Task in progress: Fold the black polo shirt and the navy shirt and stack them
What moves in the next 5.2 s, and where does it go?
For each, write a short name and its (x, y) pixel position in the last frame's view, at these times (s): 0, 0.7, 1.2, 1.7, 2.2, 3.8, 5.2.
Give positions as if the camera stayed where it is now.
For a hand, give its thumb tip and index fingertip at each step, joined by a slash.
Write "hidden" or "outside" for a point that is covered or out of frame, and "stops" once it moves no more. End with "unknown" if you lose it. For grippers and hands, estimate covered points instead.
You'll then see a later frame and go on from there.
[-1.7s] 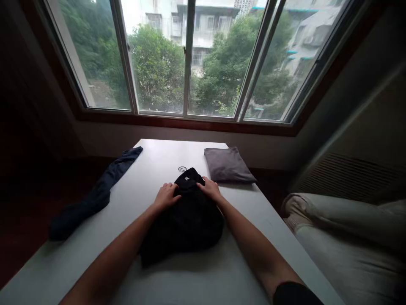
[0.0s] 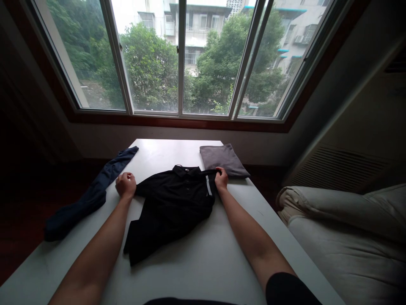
navy shirt: (92, 194) (92, 194) (92, 194) (92, 194) (92, 194) (85, 204) (98, 204)
left hand: (131, 175)/(132, 175) (167, 186)/(169, 186) (167, 186)/(169, 186) (167, 186)/(169, 186) (167, 186)/(169, 186) (127, 180)/(121, 184) (162, 185)/(161, 190)
right hand: (219, 173)/(217, 169) (213, 172)/(213, 169) (212, 172)/(212, 170) (212, 172)/(212, 169) (212, 173)/(212, 169) (211, 173)/(211, 170) (211, 180)/(210, 180)

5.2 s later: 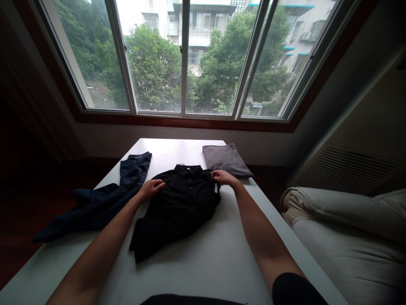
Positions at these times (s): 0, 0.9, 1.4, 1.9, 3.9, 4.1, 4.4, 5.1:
black polo shirt: (179, 208) (177, 205) (176, 207) (173, 209) hidden (175, 234) (166, 231) (169, 230)
left hand: (165, 184)/(164, 189) (150, 177)/(146, 181) (164, 180)/(162, 173) (159, 177)/(157, 185) unknown
right hand: (213, 179)/(212, 180) (218, 175)/(218, 172) (213, 177)/(214, 176) (204, 178)/(207, 177) unknown

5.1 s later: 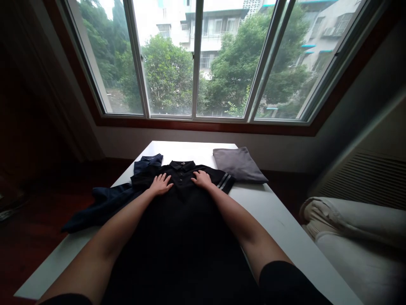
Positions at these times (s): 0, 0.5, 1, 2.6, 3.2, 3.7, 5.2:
black polo shirt: (180, 233) (181, 213) (183, 211) (183, 209) (190, 206) (188, 206) (176, 206)
left hand: (173, 185)/(170, 177) (175, 173)/(173, 168) (181, 172)/(183, 167) (212, 186)/(214, 182) (214, 175)/(213, 169) (193, 166)/(195, 164) (148, 165)/(142, 164)
right hand: (192, 179)/(194, 174) (193, 169)/(197, 165) (206, 162)/(207, 161) (217, 158)/(218, 157) (208, 156)/(211, 155) (204, 159)/(202, 163) (176, 171)/(176, 165)

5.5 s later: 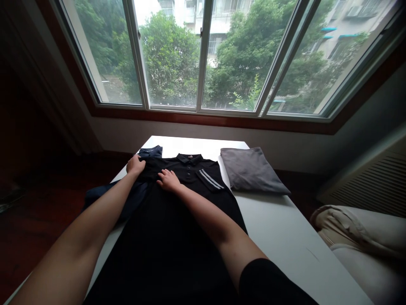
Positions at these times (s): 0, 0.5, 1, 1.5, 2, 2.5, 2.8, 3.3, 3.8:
black polo shirt: (175, 225) (173, 225) (171, 228) (169, 228) (175, 227) (186, 226) stops
left hand: (145, 162)/(141, 159) (171, 165)/(172, 167) (156, 179)/(159, 175) (159, 179)/(158, 174) (164, 170)/(169, 168) (171, 169)/(171, 164) (171, 168)/(171, 164) (177, 169)/(173, 164) (176, 171)/(173, 165)
right hand: (157, 181)/(158, 174) (180, 170)/(178, 171) (175, 180)/(170, 173) (174, 180)/(169, 177) (167, 189)/(166, 187) (162, 203)/(159, 190) (179, 184)/(178, 176) (204, 170)/(209, 166) (207, 171)/(211, 166)

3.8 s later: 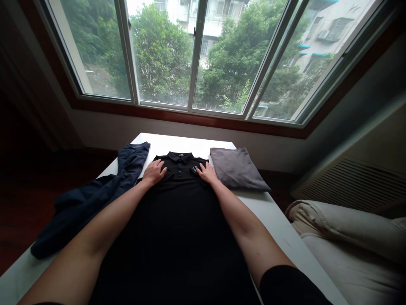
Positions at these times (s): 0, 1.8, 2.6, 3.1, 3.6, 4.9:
black polo shirt: (178, 222) (174, 219) (158, 225) (156, 223) (162, 226) (152, 239)
left hand: (166, 167)/(163, 161) outside/(247, 291) outside outside outside (98, 262)/(92, 265)

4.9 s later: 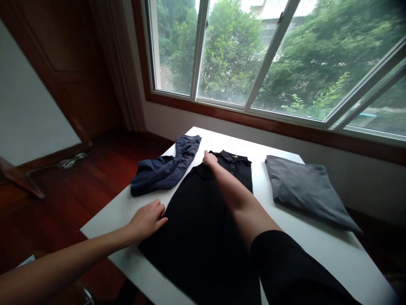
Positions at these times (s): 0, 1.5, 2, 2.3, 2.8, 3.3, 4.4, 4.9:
black polo shirt: (206, 220) (225, 217) (222, 217) stops
left hand: (165, 217)/(162, 217) (219, 276)/(226, 264) (222, 304)/(243, 290) (221, 302)/(240, 295) (216, 282)/(234, 276) (217, 290)/(238, 284) (224, 298)/(248, 299) outside
right hand: (203, 158)/(204, 155) (230, 157)/(230, 152) (225, 156)/(226, 154) unknown

